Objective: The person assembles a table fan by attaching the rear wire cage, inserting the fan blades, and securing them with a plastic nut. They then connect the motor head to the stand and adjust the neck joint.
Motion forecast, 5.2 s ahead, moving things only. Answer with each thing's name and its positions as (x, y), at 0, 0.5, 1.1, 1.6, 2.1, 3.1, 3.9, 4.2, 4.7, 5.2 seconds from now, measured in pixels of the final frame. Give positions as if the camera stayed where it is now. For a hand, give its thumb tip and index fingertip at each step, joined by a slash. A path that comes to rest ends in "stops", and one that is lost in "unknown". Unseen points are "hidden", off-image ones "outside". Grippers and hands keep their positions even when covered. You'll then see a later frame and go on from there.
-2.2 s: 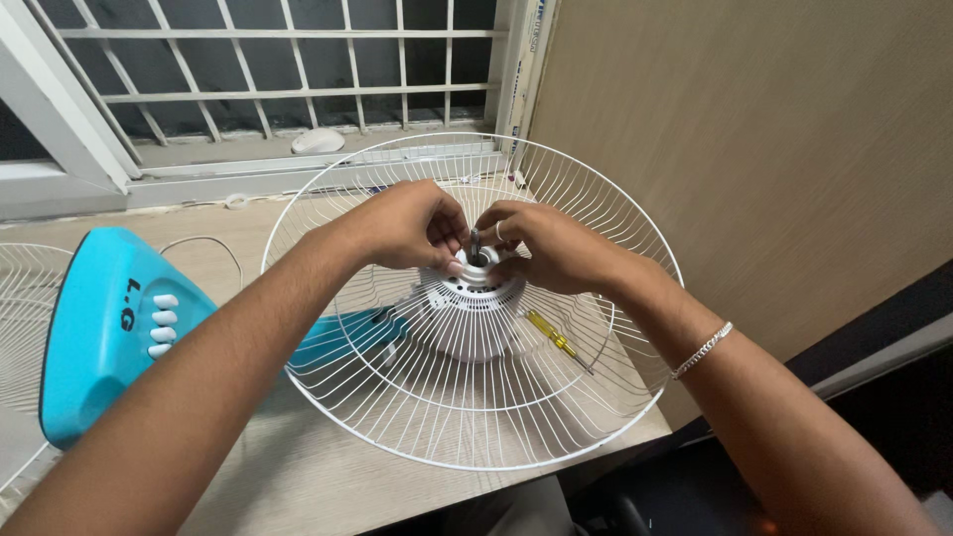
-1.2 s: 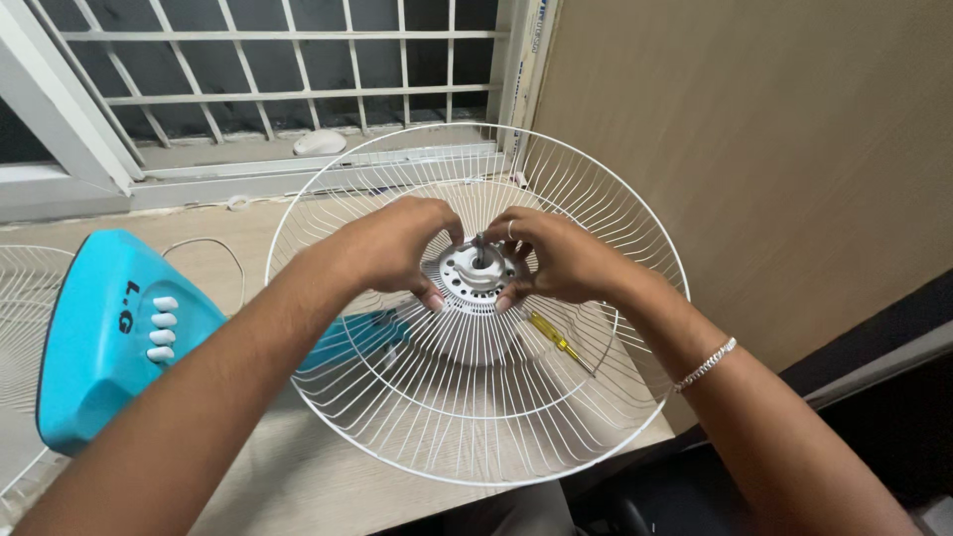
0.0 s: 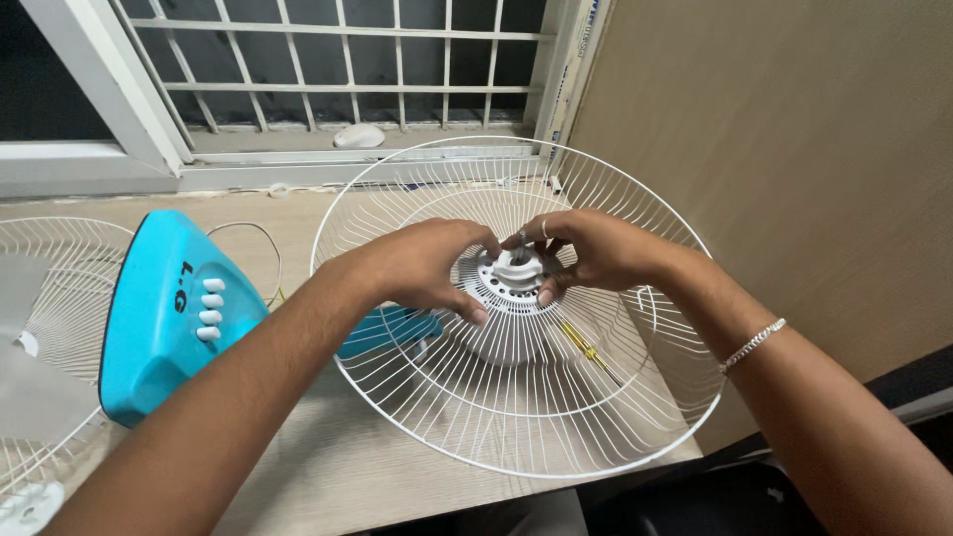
left hand: (483, 327)/(495, 255) (479, 331)/(489, 253) (481, 337)/(483, 251) (498, 317)/(495, 252) (508, 289)/(503, 249) (498, 288)/(486, 253) (503, 286)/(485, 257) (498, 287)/(479, 268) (499, 287)/(483, 268) (494, 297)/(483, 251)
right hand: (538, 306)/(501, 247) (546, 305)/(508, 245) (549, 305)/(509, 243) (540, 301)/(511, 245) (536, 275)/(509, 229) (533, 264)/(508, 245) (539, 279)/(506, 250) (533, 281)/(508, 251) (532, 280)/(509, 257) (522, 284)/(505, 235)

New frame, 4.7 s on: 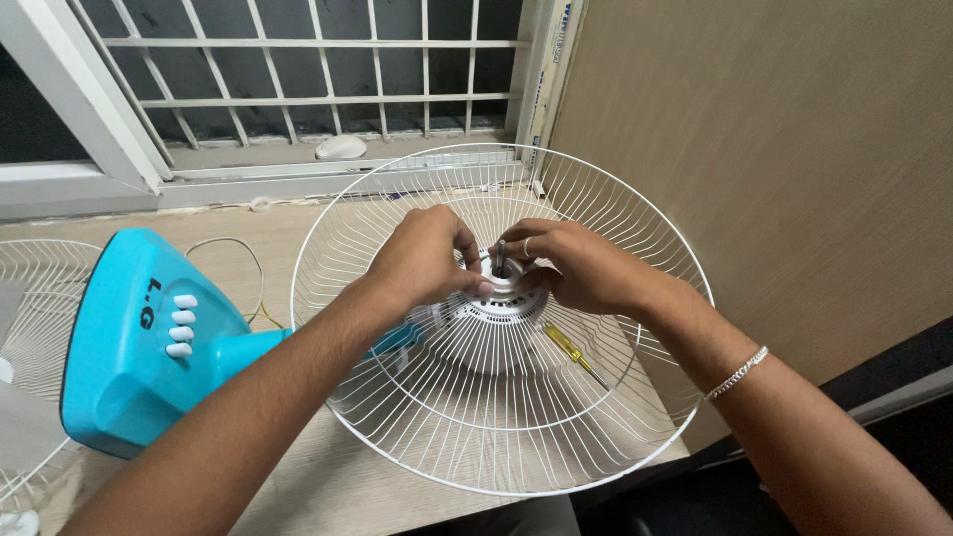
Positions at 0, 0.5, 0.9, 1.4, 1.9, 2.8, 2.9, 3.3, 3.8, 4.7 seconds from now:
left hand: (489, 296)/(472, 277) (484, 306)/(472, 259) (486, 301)/(476, 259) (491, 305)/(471, 265) (499, 302)/(469, 267) (489, 303)/(474, 252) (490, 303)/(475, 255) (502, 308)/(477, 256) (499, 310)/(470, 266) (487, 312)/(478, 233)
right hand: (521, 287)/(498, 265) (510, 292)/(493, 244) (517, 244)/(498, 217) (524, 284)/(495, 236) (525, 280)/(497, 235) (526, 271)/(516, 268) (526, 271)/(514, 266) (531, 274)/(516, 254) (529, 272)/(513, 259) (519, 241)/(504, 215)

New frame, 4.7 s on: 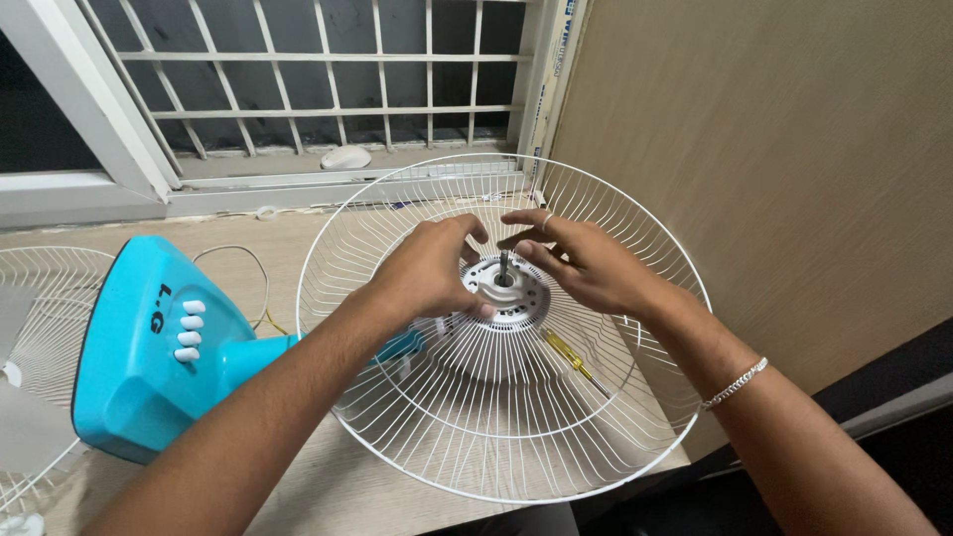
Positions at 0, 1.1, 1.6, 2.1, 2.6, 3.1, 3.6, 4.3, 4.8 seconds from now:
left hand: (489, 320)/(480, 243) (509, 319)/(474, 249) (495, 302)/(475, 248) (506, 323)/(479, 238) (515, 326)/(479, 240) (488, 293)/(477, 241) (497, 285)/(489, 236) (513, 337)/(488, 212) (484, 304)/(487, 199)
right hand: (520, 250)/(506, 225) (521, 224)/(503, 226) (521, 236)/(505, 233) (526, 224)/(509, 227) (526, 227)/(527, 266) (519, 244)/(508, 256) (525, 236)/(510, 251) (519, 247)/(500, 242) (524, 239)/(515, 248)

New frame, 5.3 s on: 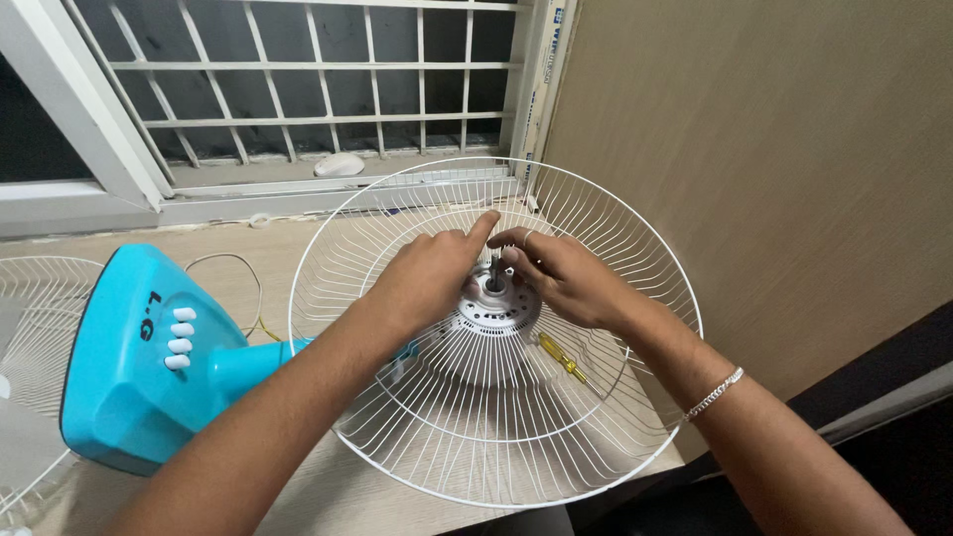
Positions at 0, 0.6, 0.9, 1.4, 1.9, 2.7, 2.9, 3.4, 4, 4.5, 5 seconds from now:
left hand: (472, 288)/(493, 211) (490, 316)/(477, 221) (488, 306)/(489, 212) (471, 299)/(484, 226) (467, 289)/(472, 249) (490, 313)/(483, 233) (481, 311)/(486, 229) (469, 306)/(480, 214) (473, 311)/(477, 219) (466, 304)/(477, 217) (468, 304)/(473, 219)
right hand: (510, 255)/(494, 251) (517, 245)/(515, 255) (523, 256)/(509, 261) (531, 280)/(505, 265) (526, 268)/(515, 271) (528, 271)/(525, 272) (524, 275)/(526, 279) (530, 282)/(529, 289) (526, 284)/(504, 260) (521, 276)/(506, 267) (526, 279)/(509, 268)

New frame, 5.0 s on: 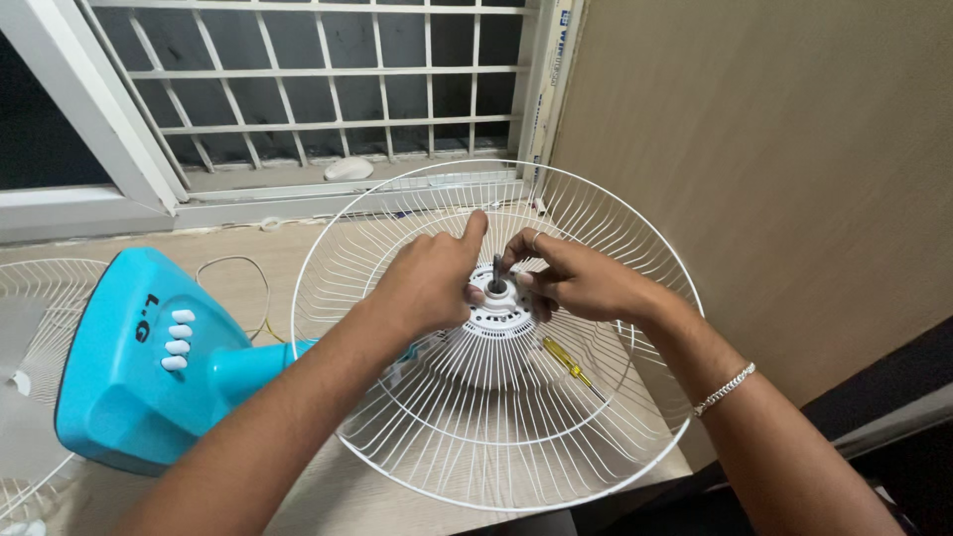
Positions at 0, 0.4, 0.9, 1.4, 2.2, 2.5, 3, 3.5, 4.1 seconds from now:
translucent three-blade fan propeller: (18, 383) (18, 383) (18, 383) (18, 383) (18, 383) (18, 383) (10, 375) outside outside
round white plastic cap: (24, 530) (24, 530) (24, 530) (24, 530) outside outside outside stops
left hand: (468, 304)/(474, 220) (467, 281)/(479, 219) (440, 377)/(428, 322) (258, 522)/(216, 483) outside outside outside outside outside
right hand: (526, 280)/(509, 269) (543, 299)/(511, 268) (534, 376)/(510, 344) (316, 525)/(306, 498) outside outside outside outside outside

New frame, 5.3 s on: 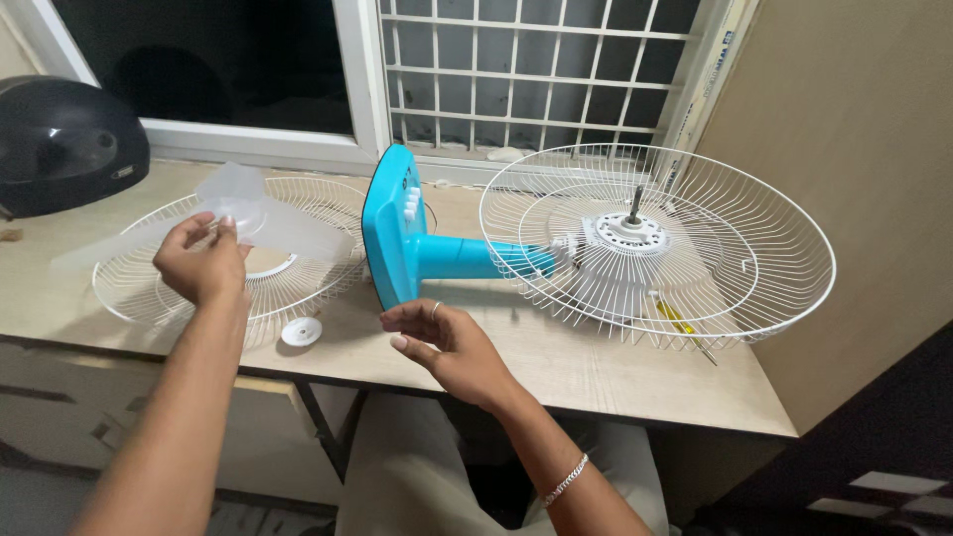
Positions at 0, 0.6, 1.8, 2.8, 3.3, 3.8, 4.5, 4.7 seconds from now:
translucent three-blade fan propeller: (238, 217) (336, 95) (650, 155) (642, 186) (637, 194) (627, 198) stops
left hand: (228, 225)/(216, 221) (332, 135)/(314, 133) (600, 191)/(600, 138) (600, 212)/(603, 184) (614, 197)/(636, 150) (616, 206)/(623, 180) (598, 218)/(631, 188) (596, 217)/(625, 187)
right hand: (395, 341)/(385, 319) (613, 222)/(603, 196) (775, 162)/(741, 170) (744, 211)/(734, 202) (730, 224)/(727, 210) (714, 238)/(715, 223) (698, 250)/(702, 237) (701, 248)/(705, 235)

